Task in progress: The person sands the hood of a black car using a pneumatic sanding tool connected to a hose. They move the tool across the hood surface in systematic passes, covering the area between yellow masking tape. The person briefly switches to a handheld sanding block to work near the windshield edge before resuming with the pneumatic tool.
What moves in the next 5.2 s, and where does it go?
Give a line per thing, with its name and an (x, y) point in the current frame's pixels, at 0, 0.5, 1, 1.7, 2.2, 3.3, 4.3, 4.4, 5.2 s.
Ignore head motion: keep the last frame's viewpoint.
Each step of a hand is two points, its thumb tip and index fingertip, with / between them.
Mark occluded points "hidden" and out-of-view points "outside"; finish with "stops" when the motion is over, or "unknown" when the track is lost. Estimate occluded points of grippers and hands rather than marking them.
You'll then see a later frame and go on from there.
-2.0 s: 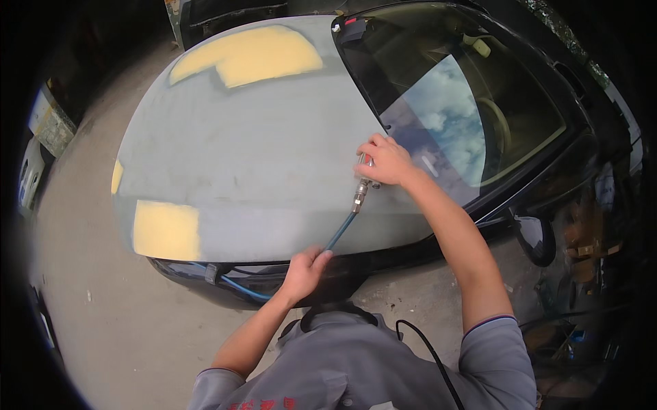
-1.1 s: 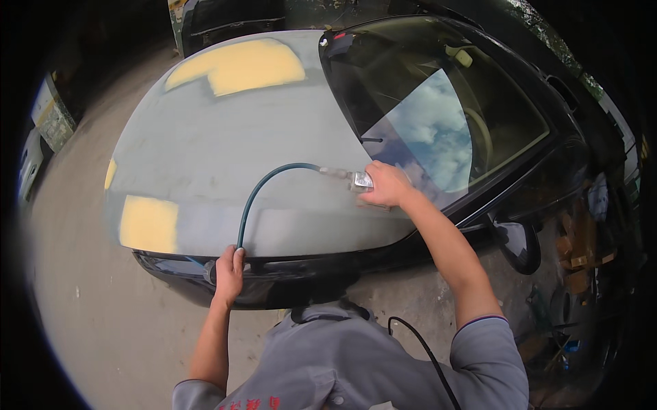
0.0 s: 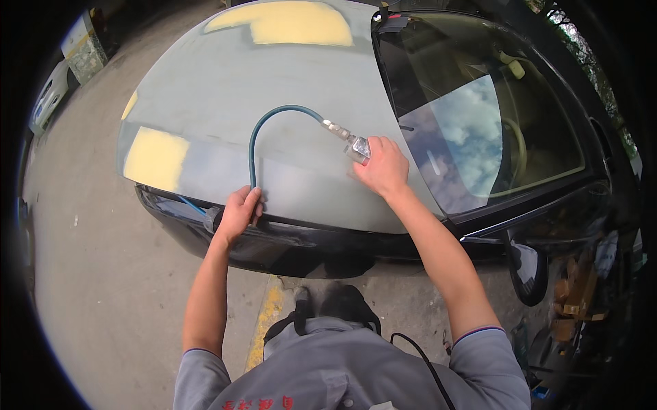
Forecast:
pneumatic sander: (360, 150) (348, 129) (349, 134) (374, 148) (394, 171) (412, 151) (402, 168) (399, 172) (371, 142)
blue air hose: (251, 149) (253, 146) (250, 147) (263, 154) (268, 153) (278, 160) (273, 157) (270, 156) (266, 145)
left hand: (259, 190)/(262, 204) (260, 185)/(263, 200) (260, 183)/(263, 200) (284, 200)/(280, 207) (271, 195)/(265, 208) (278, 190)/(268, 207) (277, 191)/(268, 208) stops
right hand: (364, 163)/(370, 149) (347, 143)/(359, 129) (349, 150)/(359, 135) (376, 159)/(384, 142) (395, 181)/(404, 165) (412, 160)/(418, 140) (406, 174)/(415, 158) (402, 177)/(411, 161) (370, 156)/(379, 144)

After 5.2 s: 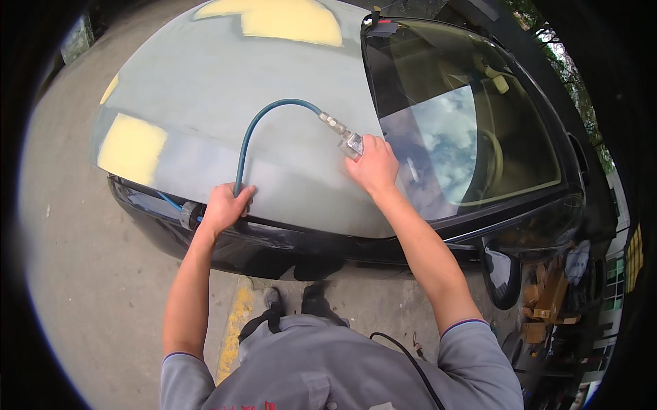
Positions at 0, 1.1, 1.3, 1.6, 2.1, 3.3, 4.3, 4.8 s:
pneumatic sander: (352, 147) (321, 138) (349, 148) (379, 159) (385, 169) (399, 176) (393, 163) (399, 184)
blue air hose: (245, 143) (220, 142) (238, 146) (254, 150) (258, 169) (280, 158) (280, 159) (275, 161)
left hand: (251, 187)/(245, 205) (247, 184)/(244, 201) (249, 185)/(245, 202) (252, 189)/(244, 203) (255, 209)/(245, 220) (278, 195)/(270, 189) stops
right hand: (350, 160)/(360, 149) (321, 152)/(333, 138) (348, 161)/(359, 147) (377, 169)/(387, 155) (384, 177)/(390, 154) (395, 181)/(396, 156) (390, 171)/(389, 147) (397, 188)/(397, 164)

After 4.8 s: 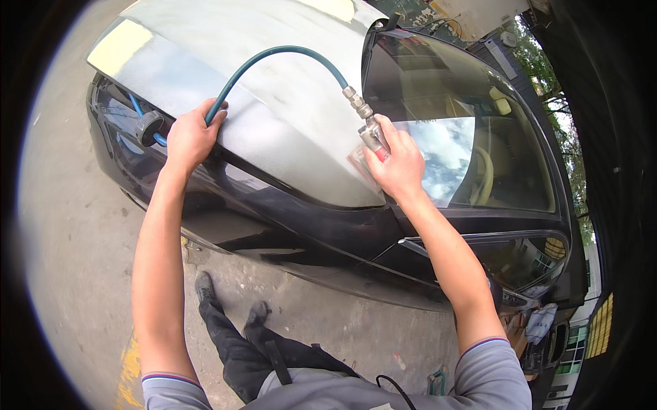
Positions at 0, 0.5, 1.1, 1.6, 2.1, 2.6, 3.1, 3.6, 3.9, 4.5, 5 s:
pneumatic sander: (373, 141) (381, 149) (388, 157) (357, 114) (368, 138) (363, 137) (321, 91) (246, 45) (204, 27) (185, 21) (295, 91)
blue air hose: (238, 74) (242, 74) (248, 76) (235, 65) (242, 71) (240, 78) (206, 43) (145, 23) (119, 21) (122, 13) (177, 53)
left hand: (223, 112)/(221, 105) (224, 114)/(221, 104) (223, 113)/(219, 101) (222, 110)/(221, 105) (222, 111)/(221, 103) (226, 116)/(223, 108) (188, 87)/(188, 85) (126, 56)/(133, 60) (108, 53)/(116, 59) (106, 56)/(113, 61) (139, 99)/(144, 108)
right hand: (370, 147)/(376, 114) (378, 157)/(388, 125) (383, 166)/(393, 134) (355, 121)/(362, 92) (363, 148)/(373, 116) (359, 145)/(368, 115) (318, 103)/(330, 76) (244, 56)/(258, 42) (204, 37)/(212, 25) (187, 36)/(198, 22) (290, 105)/(306, 87)

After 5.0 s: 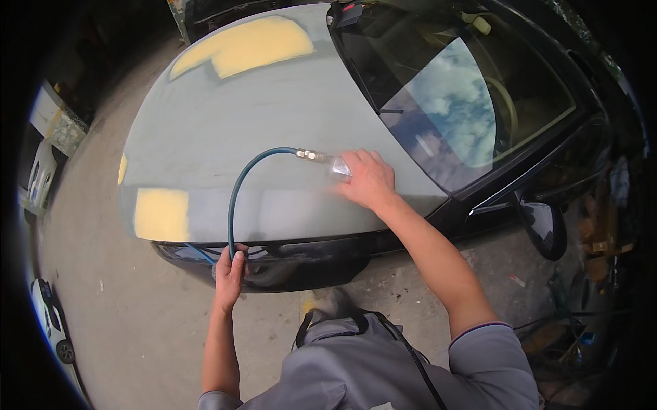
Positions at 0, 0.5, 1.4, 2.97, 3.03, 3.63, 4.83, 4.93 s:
pneumatic sander: (341, 169) (395, 161) (268, 194) (213, 223) (214, 223) (201, 205) (202, 226) (207, 209)
blue air hose: (233, 200) (275, 193) (188, 244) (159, 251) (162, 251) (161, 248) (162, 262) (167, 258)
left hand: (240, 250)/(246, 249) (269, 240)/(272, 240) (202, 284)/(215, 286) (171, 290)/(180, 294) (169, 297)/(178, 302) (167, 295)/(175, 305) (176, 307)/(183, 317) (177, 305)/(184, 316)
right hand: (346, 181)/(346, 161) (399, 174)/(398, 154) (274, 206)/(269, 184) (218, 225)/(213, 209) (219, 232)/(213, 215) (204, 208)/(200, 198) (208, 230)/(200, 214) (212, 215)/(204, 199)

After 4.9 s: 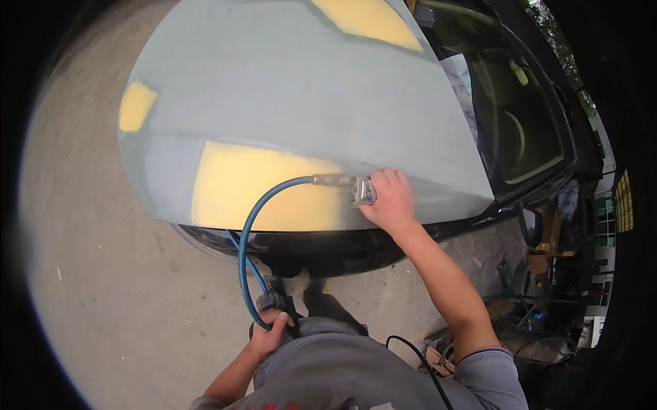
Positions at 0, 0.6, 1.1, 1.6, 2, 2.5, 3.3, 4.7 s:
pneumatic sander: (364, 191) (378, 193) (384, 206) (391, 213) (379, 192) (369, 185) (362, 181) (355, 187)
blue air hose: (242, 251) (252, 247) (258, 255) (265, 263) (239, 258) (252, 265) stops
left hand: (285, 314)/(291, 324) (290, 308)/(295, 319) (301, 309)/(302, 319) (307, 310)/(308, 318) (277, 298)/(294, 306) (281, 307)/(297, 314) (285, 303)/(304, 311) (288, 304)/(307, 310)
right hand: (364, 197)/(371, 179) (377, 196)/(385, 184) (385, 207)/(393, 194) (391, 215)/(399, 202) (382, 201)/(388, 182) (368, 195)/(377, 180) (361, 193)/(373, 177) (354, 202)/(365, 183)

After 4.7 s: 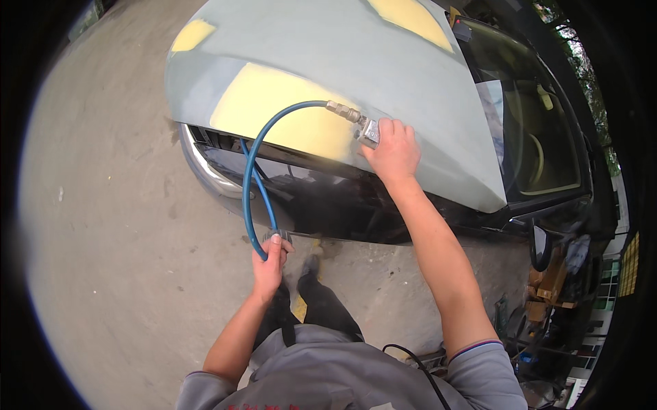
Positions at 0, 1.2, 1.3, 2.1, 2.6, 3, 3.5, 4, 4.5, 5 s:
pneumatic sander: (370, 132) (402, 172) (405, 173) (367, 152) (362, 148) (358, 154) (363, 146) (351, 149) (392, 162) (386, 160)
blue air hose: (247, 179) (271, 198) (275, 199) (238, 196) (230, 192) (224, 194) (235, 195) (226, 193) (258, 197) (252, 198)
left hand: (273, 234)/(291, 252) (294, 249)/(306, 266) (297, 249)/(307, 266) (279, 250)/(297, 264) (281, 234)/(301, 249) (278, 235)/(300, 249) (283, 242)/(301, 255) stops
right hand: (367, 149)/(380, 128) (395, 180)/(412, 166) (399, 181)/(417, 166) (367, 163)/(380, 147) (366, 157)/(375, 141) (359, 161)/(373, 145) (366, 157)/(377, 142) (351, 164)/(364, 144) (387, 172)/(402, 158) (378, 171)/(395, 155)

